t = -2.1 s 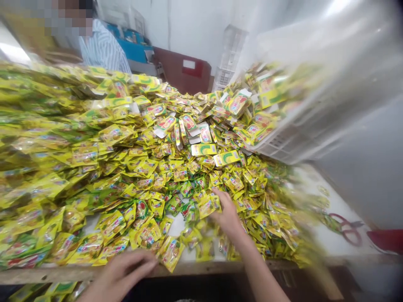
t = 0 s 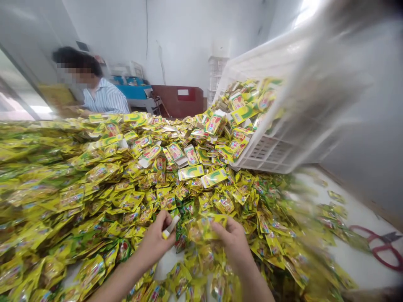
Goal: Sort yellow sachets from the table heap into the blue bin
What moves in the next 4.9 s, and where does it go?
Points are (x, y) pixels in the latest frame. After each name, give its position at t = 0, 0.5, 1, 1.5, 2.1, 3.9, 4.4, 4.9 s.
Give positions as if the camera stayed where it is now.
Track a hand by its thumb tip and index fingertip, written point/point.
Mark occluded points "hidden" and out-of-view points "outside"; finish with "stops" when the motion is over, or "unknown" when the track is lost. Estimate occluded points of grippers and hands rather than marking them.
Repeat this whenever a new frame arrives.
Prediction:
small yellow carton: (170, 226) (188, 252) (179, 276) (178, 288) (176, 293) (175, 293) hidden hidden
bunch of yellow sachets: (210, 227) (195, 236) (183, 251) hidden hidden hidden hidden hidden
bunch of yellow sachets: hidden hidden hidden hidden hidden hidden (191, 237) (178, 252)
left hand: (173, 229)/(172, 225) (188, 251)/(188, 242) (188, 278)/(186, 259) (167, 279)/(178, 264) (175, 278)/(179, 269) (180, 287)/(183, 267) unknown
right hand: (214, 221)/(213, 222) (195, 249)/(193, 251) (179, 271)/(179, 273) (188, 270)/(190, 255) (184, 274)/(182, 264) (189, 264)/(184, 268) (195, 245)/(190, 227) (179, 252)/(175, 241)

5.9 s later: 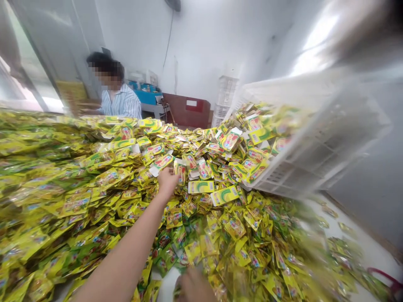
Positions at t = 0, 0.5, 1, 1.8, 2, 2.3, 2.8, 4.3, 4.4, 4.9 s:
small yellow carton: (179, 172) (198, 291) outside outside outside outside outside outside outside outside
bunch of yellow sachets: (198, 266) (204, 258) (201, 293) (196, 301) outside outside outside hidden hidden hidden
left hand: (181, 171)/(177, 171) (197, 289)/(198, 273) outside outside outside outside outside outside/(192, 300) outside/(194, 298) outside
right hand: (187, 285)/(183, 278) (214, 264)/(208, 255) (210, 299)/(202, 294) outside/(194, 296) outside outside outside outside outside outside

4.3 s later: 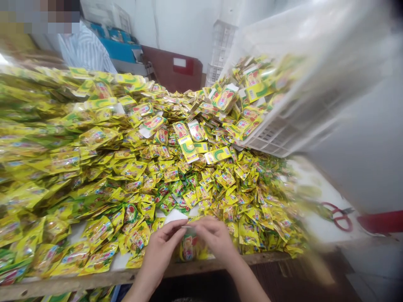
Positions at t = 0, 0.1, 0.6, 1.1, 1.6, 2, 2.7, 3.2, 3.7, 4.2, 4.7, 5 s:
small yellow carton: (190, 244) (191, 244) (190, 246) (143, 267) hidden hidden hidden hidden hidden hidden hidden hidden
small yellow carton: (188, 149) (188, 149) (188, 149) (188, 149) (188, 149) (188, 149) (186, 177) (183, 226) (184, 231) (185, 237) (183, 239) (186, 235)
bunch of yellow sachets: hidden hidden hidden hidden hidden (195, 195) (213, 187) (187, 215) (186, 222) (189, 227) (189, 221) (201, 209)
left hand: (185, 230)/(188, 224) (186, 231)/(189, 223) (189, 241)/(193, 234) (162, 234)/(163, 219) unknown
right hand: (196, 228)/(190, 228) (196, 227)/(191, 227) (197, 239)/(193, 235) (196, 204)/(185, 195) (184, 203)/(176, 206) (192, 216)/(186, 211) (206, 190)/(209, 183) (192, 221)/(186, 217) (192, 226)/(186, 222) (199, 231)/(187, 224) (194, 227)/(191, 220) (196, 217)/(198, 208)

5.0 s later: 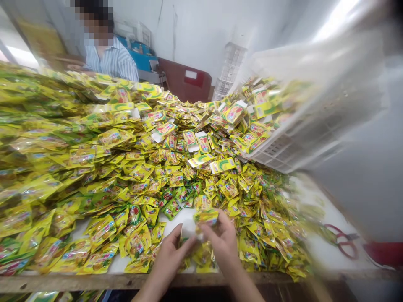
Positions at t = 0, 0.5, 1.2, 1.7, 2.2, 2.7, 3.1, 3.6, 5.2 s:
small yellow carton: (188, 243) (190, 245) (189, 245) (188, 250) (183, 252) (187, 252) (184, 253) (181, 254) hidden
bunch of yellow sachets: (207, 217) (198, 230) (191, 235) hidden hidden hidden hidden hidden hidden
left hand: (197, 236)/(196, 224) (202, 238)/(198, 227) (198, 246)/(199, 232) (185, 249)/(188, 237) (183, 234)/(186, 227) (184, 235)/(187, 230) (184, 234)/(187, 229) (183, 238)/(187, 235) (143, 279)/(151, 275)
right hand: (201, 224)/(204, 216) (199, 237)/(198, 232) (197, 235)/(193, 234) (201, 238)/(201, 234) (192, 238)/(192, 225) (198, 236)/(198, 231) (193, 233)/(188, 234) (190, 241)/(189, 235) (196, 211)/(194, 206)

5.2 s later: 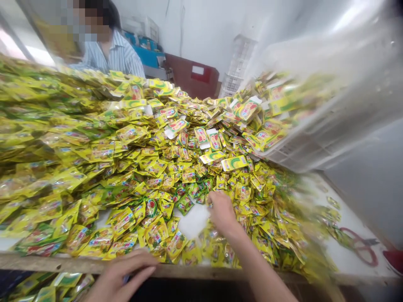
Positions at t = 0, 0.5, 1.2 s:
small yellow carton: (212, 157) (212, 157) (204, 162)
bunch of yellow sachets: (210, 202) (183, 202) (202, 208)
left hand: (163, 266)/(170, 263) (175, 207)/(180, 209) (199, 169)/(200, 166)
right hand: (208, 205)/(206, 200) (184, 206)/(187, 198) (201, 214)/(201, 204)

